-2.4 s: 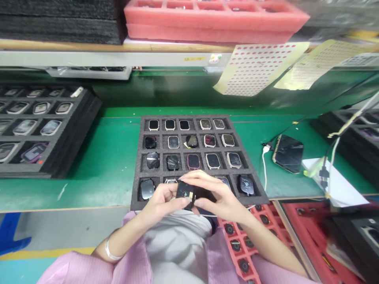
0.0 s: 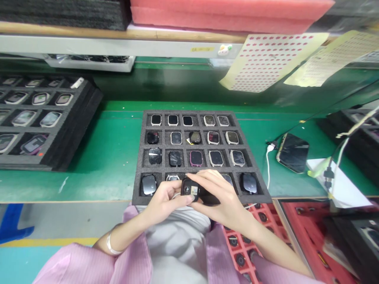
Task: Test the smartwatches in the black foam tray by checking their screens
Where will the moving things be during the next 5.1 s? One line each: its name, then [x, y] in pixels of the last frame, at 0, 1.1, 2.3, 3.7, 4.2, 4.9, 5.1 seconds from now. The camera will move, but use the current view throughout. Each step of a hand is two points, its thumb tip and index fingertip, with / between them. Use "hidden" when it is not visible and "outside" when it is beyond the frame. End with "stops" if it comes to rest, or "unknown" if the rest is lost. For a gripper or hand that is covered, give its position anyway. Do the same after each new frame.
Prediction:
black smartwatch: [191, 189] [190, 192] [194, 193] hidden [195, 181] hidden hidden
black charging dock with white cable: [188, 195] [187, 197] [189, 199] [160, 179] [161, 178] [167, 187] [166, 185]
left hand: [196, 196]/[203, 193] [195, 200]/[196, 199] [198, 205]/[199, 199] [162, 190]/[166, 179] [169, 195]/[170, 181] [180, 198]/[181, 182] [179, 190]/[182, 182]
right hand: [189, 197]/[187, 176] [194, 212]/[187, 179] [195, 205]/[191, 179] [179, 191]/[175, 182] [182, 183]/[179, 170] [179, 189]/[170, 178] [177, 188]/[170, 176]

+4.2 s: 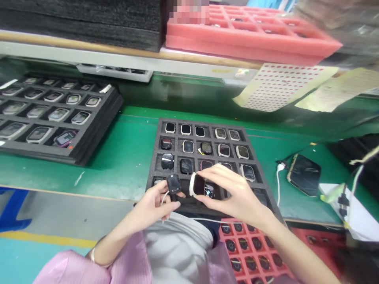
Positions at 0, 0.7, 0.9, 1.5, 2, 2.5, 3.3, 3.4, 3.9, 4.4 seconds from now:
silver smartwatch: [197, 186] [185, 191] [185, 189] [182, 199] [185, 189] stops
black smartwatch: [158, 183] [158, 183] [158, 183] [158, 183] [158, 183] [158, 183] [171, 185] stops
black charging dock with white cable: [174, 184] [180, 193] [179, 191] hidden hidden [175, 211] [160, 186] [161, 191] hidden hidden
left hand: [182, 202]/[182, 188] [193, 205]/[193, 191] [192, 197]/[194, 190] [190, 202]/[186, 190] [190, 190]/[191, 188] [178, 232]/[184, 215] [172, 208]/[173, 185] [177, 202]/[177, 183] [174, 188]/[176, 183] [174, 188]/[176, 183]
right hand: [196, 191]/[193, 177] [193, 196]/[185, 184] [191, 196]/[184, 183] [184, 212]/[180, 185] [188, 199]/[184, 182] [185, 194]/[178, 178] [176, 189]/[167, 174] [177, 192]/[165, 178] [173, 192]/[165, 175] [171, 194]/[165, 173]

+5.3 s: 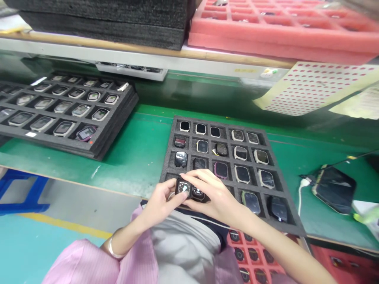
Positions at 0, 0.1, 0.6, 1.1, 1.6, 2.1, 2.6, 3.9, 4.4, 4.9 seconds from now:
silver smartwatch: [198, 192] [198, 192] [198, 192] [198, 192] [198, 192] [200, 193] [222, 186] hidden hidden [223, 189]
black smartwatch: [184, 189] [184, 189] [190, 184] [182, 193] [180, 186] [181, 186] [191, 181] [195, 183] [195, 178] [194, 184]
black charging dock with white cable: hidden hidden [175, 203] [234, 213] [286, 194] [319, 182] stops
left hand: [189, 191]/[190, 186] [189, 191]/[190, 187] [182, 214]/[183, 202] [190, 202]/[196, 188] [190, 189]/[183, 173] [190, 190]/[187, 177] [205, 184]/[199, 168] [206, 194]/[205, 173] [206, 193]/[202, 167] [203, 193]/[203, 174]
right hand: [184, 198]/[179, 177] [184, 197]/[179, 177] [185, 193]/[184, 176] [265, 224]/[256, 249] [290, 182]/[286, 178] [197, 196]/[196, 188] [226, 183]/[217, 167] unknown

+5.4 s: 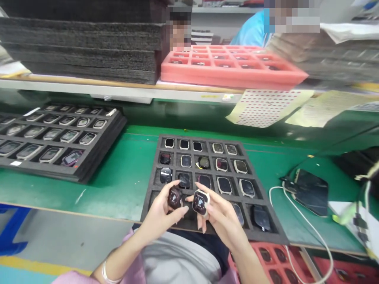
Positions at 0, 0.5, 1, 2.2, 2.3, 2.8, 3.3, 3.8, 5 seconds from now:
black smartwatch: [199, 211] [199, 211] [199, 211] [199, 211] [199, 211] [199, 211] [205, 217] [219, 218] [212, 224]
silver smartwatch: [201, 202] [200, 204] [200, 205] [176, 210] stops
black smartwatch: [175, 198] [176, 203] [178, 204] [160, 200] [159, 200] [148, 201] [151, 206] stops
green smartwatch: [237, 213] [237, 213] [237, 213] [237, 213] [237, 213] [223, 217] [249, 231] [260, 229] [257, 228]
left hand: [185, 205]/[181, 184] [176, 202]/[181, 187] [177, 205]/[183, 190] [163, 198]/[167, 186] [163, 200]/[165, 186] [159, 212]/[157, 189] [204, 216]/[202, 211] [218, 206]/[217, 211] [216, 230]/[219, 215]
right hand: [204, 202]/[196, 184] [203, 202]/[198, 183] [201, 203]/[197, 186] [199, 226]/[198, 228] [199, 228]/[197, 230] [224, 219]/[223, 204] [238, 224]/[233, 217] [260, 227]/[243, 204] [252, 231]/[246, 209]

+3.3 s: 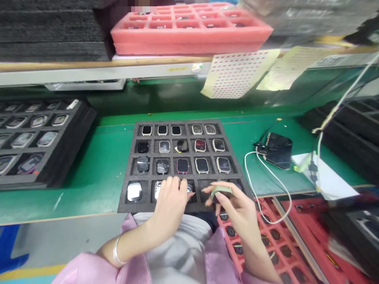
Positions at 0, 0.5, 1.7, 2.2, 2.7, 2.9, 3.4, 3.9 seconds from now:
black smartwatch: [188, 190] [197, 189] [193, 195] [191, 194] [191, 193] [190, 194] [196, 188] [195, 189]
green smartwatch: [221, 193] [231, 190] [229, 189] [228, 190] [227, 191] [227, 192] [224, 187] [226, 187]
left hand: [188, 190]/[185, 186] [195, 178]/[196, 183] [197, 199]/[199, 186] [197, 198]/[195, 187] [198, 197]/[196, 185] [197, 197]/[195, 186] [194, 186]/[198, 175] [192, 189]/[196, 177]
right hand: [215, 190]/[211, 185] [232, 188]/[219, 172] [226, 193]/[220, 175] [224, 196]/[218, 177] [223, 196]/[217, 176] [223, 197]/[217, 178] [227, 192]/[215, 174] [224, 188]/[215, 168]

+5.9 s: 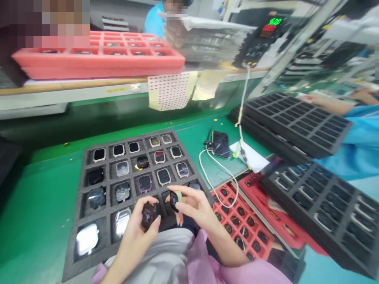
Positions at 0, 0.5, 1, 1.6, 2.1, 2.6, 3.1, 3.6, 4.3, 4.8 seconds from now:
black smartwatch: [149, 215] [148, 218] [155, 206] [154, 207] [149, 212] [149, 215] [148, 216] [150, 214] [148, 214] [151, 206]
left hand: [159, 214]/[155, 202] [162, 216]/[153, 202] [154, 204]/[156, 190] [153, 204]/[157, 190] [158, 212]/[155, 203] [157, 215]/[155, 204] [154, 217]/[154, 204] [157, 216]/[156, 202] [155, 215]/[152, 204] [154, 208]/[155, 189]
right hand: [176, 206]/[168, 187] [180, 211]/[169, 191] [180, 196]/[172, 182] [176, 193]/[170, 177] [174, 200]/[168, 186] [174, 203]/[168, 186] [174, 206]/[168, 189] [175, 205]/[168, 188] [174, 205]/[168, 188] [176, 198]/[170, 183]

